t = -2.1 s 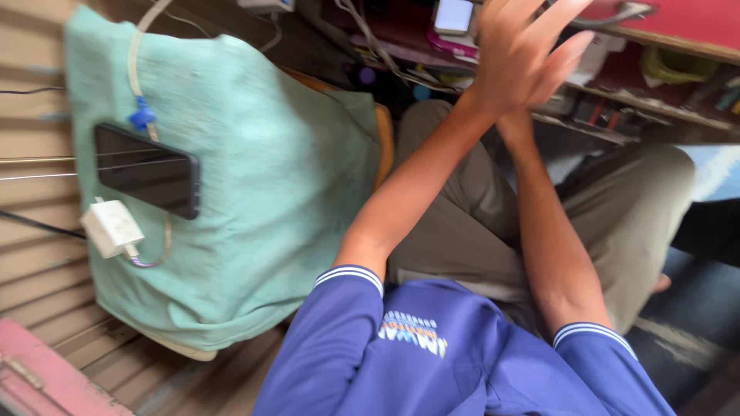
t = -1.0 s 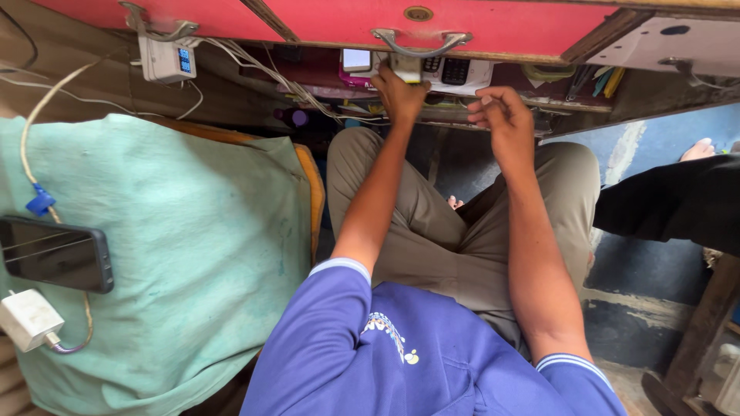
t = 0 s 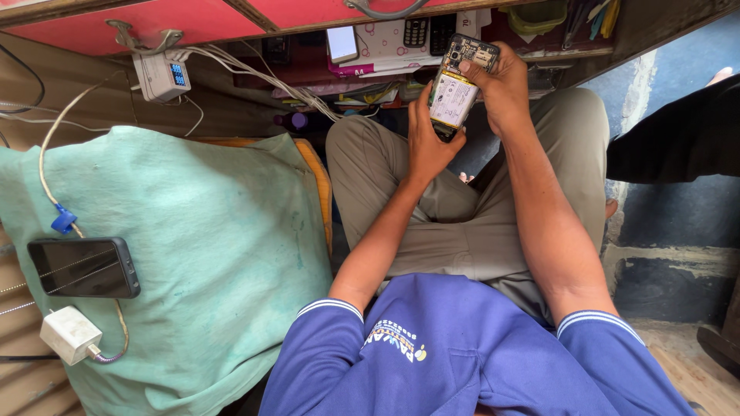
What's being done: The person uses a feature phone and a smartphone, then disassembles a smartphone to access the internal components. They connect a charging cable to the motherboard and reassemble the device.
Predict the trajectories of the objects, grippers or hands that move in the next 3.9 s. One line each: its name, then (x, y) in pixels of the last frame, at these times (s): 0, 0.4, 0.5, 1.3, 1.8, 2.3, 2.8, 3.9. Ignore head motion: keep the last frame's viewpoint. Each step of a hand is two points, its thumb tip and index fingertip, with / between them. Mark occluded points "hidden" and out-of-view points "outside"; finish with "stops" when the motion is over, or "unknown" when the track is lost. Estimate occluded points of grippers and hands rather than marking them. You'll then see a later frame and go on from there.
smartphone with back cover removed: (460, 88) (459, 88) (459, 88) (453, 86) (456, 81) (455, 77) stops
left hand: (467, 124)/(429, 69) (467, 124)/(429, 70) (466, 124)/(428, 70) (462, 122)/(421, 72) (465, 120)/(423, 67) (450, 101)/(439, 73) (450, 99)/(434, 70) (456, 99)/(436, 70)
right hand: (453, 52)/(464, 46) (454, 52)/(465, 44) (453, 53)/(465, 43) (458, 58)/(462, 39) (468, 57)/(469, 37) (469, 54)/(489, 20) (452, 65)/(454, 56) (458, 64)/(462, 57)

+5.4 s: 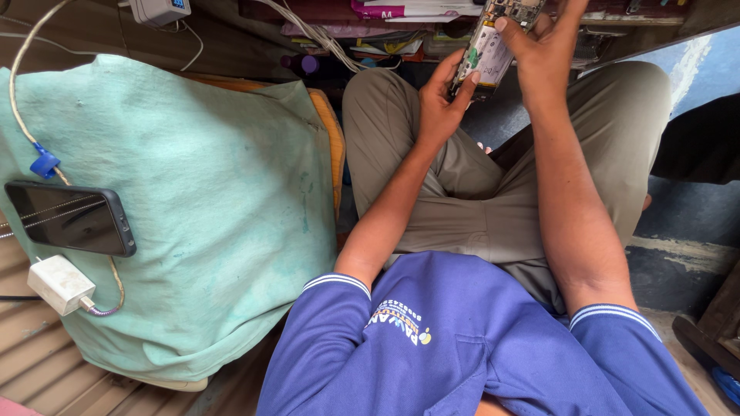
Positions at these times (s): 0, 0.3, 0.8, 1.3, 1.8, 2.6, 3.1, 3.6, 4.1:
smartphone with back cover removed: (497, 40) (499, 41) (503, 37) (511, 34) (542, 19) (556, 21) (519, 35) (558, 62) (462, 61)
bundle of white charging cables: (327, 44) (327, 44) (327, 44) (327, 44) (327, 44) (327, 44) (327, 44) (327, 44) (358, 52)
left hand: (482, 65)/(473, 33) (485, 68)/(477, 35) (490, 58)/(475, 27) (495, 60)/(483, 22) (497, 59)/(477, 22) (495, 63)/(490, 46) (510, 48)/(512, 34) (508, 96)/(512, 80) (406, 114)/(417, 79)
right hand: (496, 19)/outside (503, 19)/outside (499, 13)/outside (506, 13)/outside outside outside outside (462, 42)/(441, 45) (439, 18)/(409, 19)

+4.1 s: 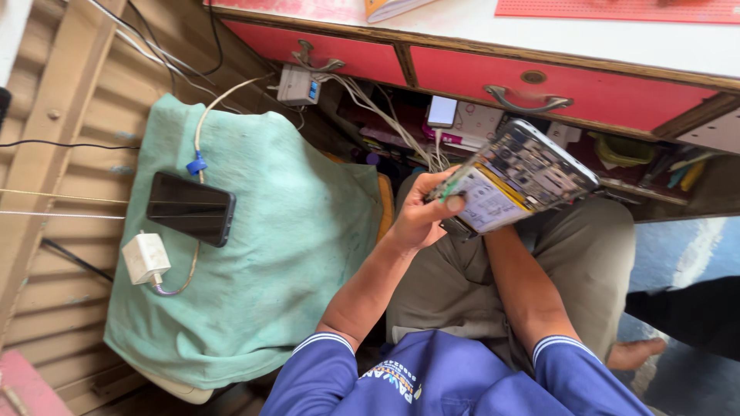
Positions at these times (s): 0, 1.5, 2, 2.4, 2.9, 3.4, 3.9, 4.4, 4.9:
smartphone with back cover removed: (509, 179) (443, 181) (480, 176) (484, 168) (419, 159) (409, 161) (435, 155) (435, 152) (445, 151)
bundle of white charging cables: (430, 156) (513, 185) (563, 186) (579, 199) (602, 210) (553, 209) (543, 217) (522, 219) (498, 228)
left hand: (458, 205)/(472, 183) (395, 208)/(405, 185) (438, 194)/(452, 180) (465, 171)/(477, 161) (406, 171)/(416, 156) (422, 186)/(405, 157) (445, 180)/(434, 158) (450, 181)/(430, 155) (461, 178)/(440, 150)
right hand: (489, 152)/(466, 147) (533, 159)/(491, 134) (545, 144)/(524, 127) (587, 137)/(579, 128) (542, 152)/(532, 139) (505, 189)/(516, 182) (489, 195)/(501, 189) (487, 194)/(498, 190) (491, 189)/(500, 186)

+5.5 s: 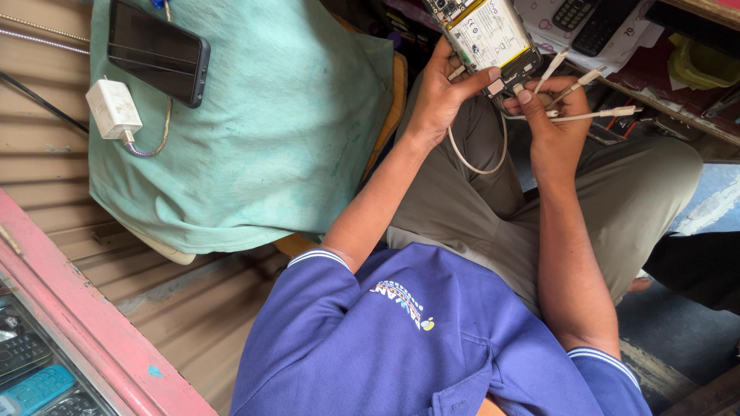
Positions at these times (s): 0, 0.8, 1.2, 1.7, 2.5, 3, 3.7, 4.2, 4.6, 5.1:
smartphone with back cover removed: (483, 32) (483, 33) (521, 43) (569, 64) (559, 87) (537, 81) stops
bundle of white charging cables: (520, 118) (519, 116) (501, 123) (501, 134) (494, 144) stops
left hand: (493, 74)/(479, 32) (493, 75)/(480, 33) (520, 106)/(514, 56) (533, 41)/(537, 5) (530, 31)/(518, 50) (531, 30)/(529, 30) (532, 31)/(535, 38) (530, 32)/(537, 35) (530, 31)/(535, 35) (527, 36)/(542, 25)
right hand: (526, 91)/(534, 88) (522, 91)/(538, 81) (500, 115)/(536, 57) (611, 118)/(525, 88) (620, 112)/(517, 106) (592, 117)/(498, 107) (591, 116)/(492, 115) (591, 116)/(490, 121) (591, 116)/(491, 118) (592, 115)/(501, 102)

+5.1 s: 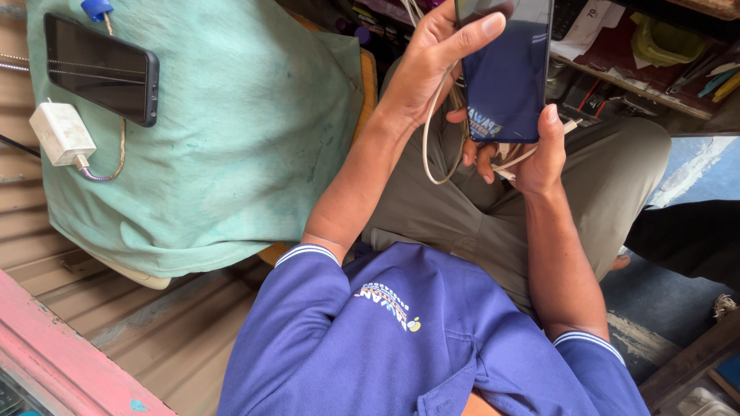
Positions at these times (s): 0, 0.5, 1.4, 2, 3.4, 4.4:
smartphone with back cover removed: (504, 67) (473, 64) (375, 51) outside (368, 61) (367, 58)
bundle of white charging cables: (465, 139) (459, 155) (417, 128) (368, 111) (358, 168) (355, 167)
dark blue keypad feature phone: hidden hidden outside outside (473, 92) (467, 89)
left hand: (492, 26)/(506, 14) (418, 28)/(505, 48) (315, 9)/(419, 29) outside (312, 11)/(420, 69) (315, 5)/(417, 63)
right hand: (562, 102)/(472, 94) (528, 94)/(460, 108) outside outside (439, 125)/(506, 54) (451, 131)/(498, 46)

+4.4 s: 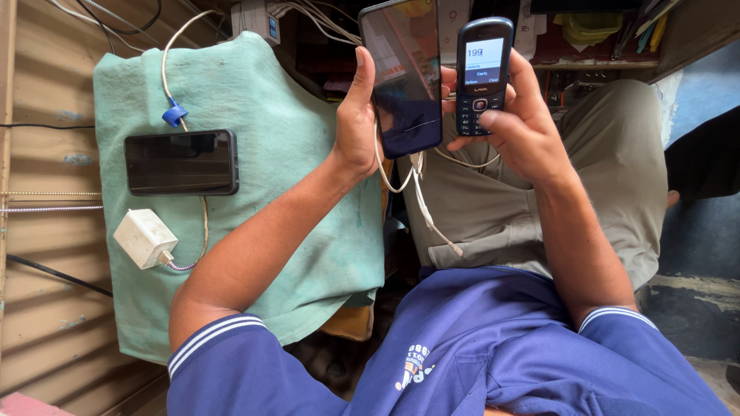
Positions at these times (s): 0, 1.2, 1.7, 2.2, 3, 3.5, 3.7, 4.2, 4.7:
dark blue keypad feature phone: (483, 79) (498, 77) stops
right hand: (483, 116)/(495, 38) (495, 96)/(495, 62) (496, 96)/(497, 60) (499, 97)/(498, 60) (508, 104)/(503, 59) (506, 110)/(495, 60) (507, 110)/(495, 60) (503, 103)/(496, 62) (498, 102)/(495, 63)

